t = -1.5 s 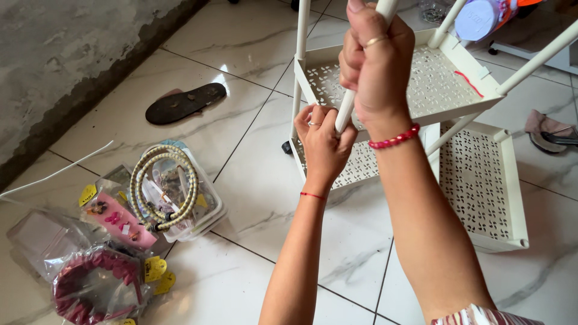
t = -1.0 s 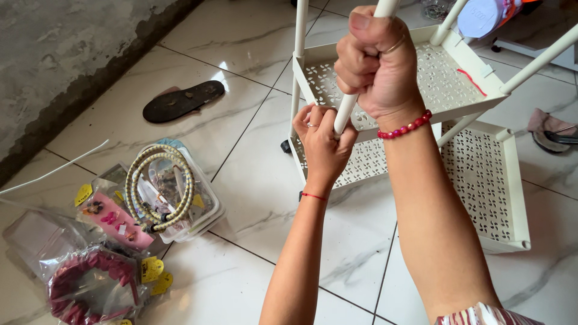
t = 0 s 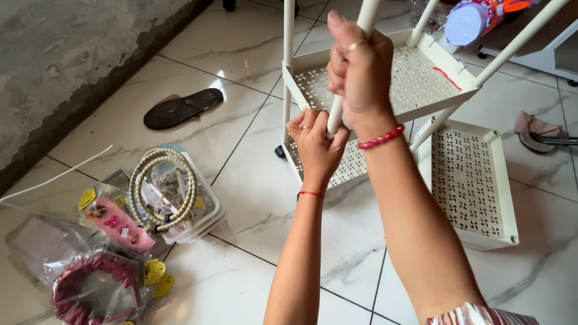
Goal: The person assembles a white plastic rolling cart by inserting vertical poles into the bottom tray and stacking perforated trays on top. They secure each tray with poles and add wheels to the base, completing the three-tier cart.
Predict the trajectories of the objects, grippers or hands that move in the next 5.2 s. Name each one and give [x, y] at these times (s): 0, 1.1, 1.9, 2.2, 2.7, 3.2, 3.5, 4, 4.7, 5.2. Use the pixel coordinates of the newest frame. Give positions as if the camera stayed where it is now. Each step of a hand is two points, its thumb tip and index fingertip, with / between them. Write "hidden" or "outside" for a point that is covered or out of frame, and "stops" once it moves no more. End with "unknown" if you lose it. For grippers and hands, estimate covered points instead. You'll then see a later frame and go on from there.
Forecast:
white plastic rolling cart: [396, 92] [396, 96] [399, 101] [397, 105] [403, 110] [384, 107] [384, 110] [379, 109] [387, 110] [387, 110]
white plastic pole: [352, 61] [354, 56] [365, 56] [365, 49] [346, 41] [356, 117] stops
left hand: [341, 128]/[333, 126] [345, 126]/[333, 128] [342, 126]/[337, 127] [340, 125]/[335, 123] [335, 122]/[327, 112] [322, 116]/[300, 97] [332, 112]/[312, 92] [446, 140]/[450, 135] [459, 197]/[455, 181] [444, 210]/[429, 192]
right hand: [337, 19]/[357, 62] [339, 16]/[349, 60] [334, 37]/[358, 64] [326, 41]/[336, 70] [324, 99]/[331, 93] [379, 129]/[383, 122] [392, 137]/[397, 127] [436, 153]/[444, 128] [509, 193]/[516, 170] [515, 214]/[520, 190]

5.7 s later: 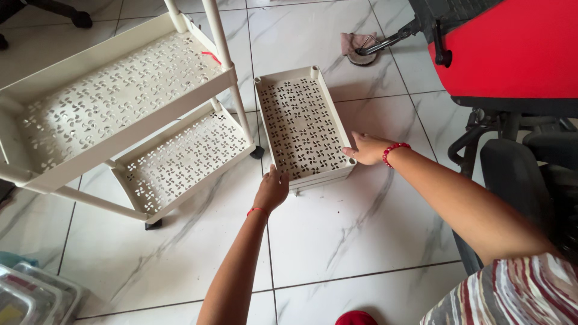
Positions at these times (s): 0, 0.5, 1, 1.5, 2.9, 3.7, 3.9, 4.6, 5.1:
white perforated tray: [303, 126] [303, 126] [304, 123] [305, 119] [340, 69] [354, 14] outside outside outside
left hand: [285, 173]/[271, 165] [283, 171]/[273, 166] [279, 167]/[268, 155] [280, 153]/[268, 140] [286, 121]/[275, 92] [294, 70]/[272, 56] [338, 76]/[320, 52] outside outside
right hand: [343, 149]/[355, 130] [342, 149]/[347, 146] [349, 144]/[350, 146] [351, 134]/[347, 138] [395, 82]/[372, 88] [410, 69]/[387, 62] [412, 55]/[386, 43] outside outside

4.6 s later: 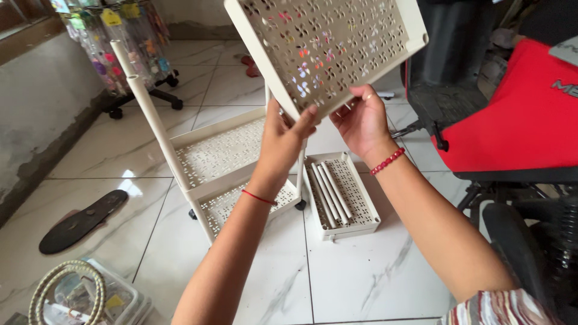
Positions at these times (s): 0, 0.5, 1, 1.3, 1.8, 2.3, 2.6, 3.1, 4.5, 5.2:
white perforated tray: [330, 41] [265, 23] [202, 28] [178, 35] [149, 37] [176, 50] [208, 61] [204, 69] [173, 51] [189, 40]
left hand: [314, 107]/[300, 96] [220, 72]/[226, 71] [148, 50]/[176, 60] [132, 52]/[160, 63] [84, 31]/[111, 52] [153, 55]/[164, 43] [207, 82]/[207, 51] [231, 106]/[235, 62] [83, 72]/[106, 64] [133, 86]/[125, 67]
right hand: [356, 86]/[344, 84] [317, 45]/[307, 57] [273, 66]/[292, 48] [238, 68]/[241, 32] [207, 72]/[194, 42] [218, 83]/[228, 55] [244, 87]/[257, 59] [258, 97]/[266, 68] [217, 61]/[215, 34] [224, 51]/[196, 21]

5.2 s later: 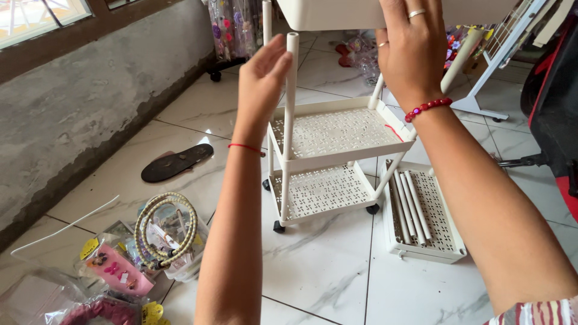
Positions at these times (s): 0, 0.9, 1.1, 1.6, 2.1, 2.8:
white plastic pole: [290, 97] [287, 97] [287, 97] [284, 104] [275, 109] [275, 109]
white perforated tray: [379, 11] [368, 12] [369, 14] [367, 14] [370, 10] [380, 11]
left hand: [289, 53]/[282, 33] [289, 42]/[291, 34] [288, 40]/[292, 39] [286, 38]/[264, 24] [279, 36]/[271, 5] [316, 50]/[320, 6]
right hand: [390, 29]/outside [378, 31]/outside [375, 35]/[363, 1] [375, 40]/[371, 1] [478, 27]/[469, 21] [472, 31]/[450, 34]

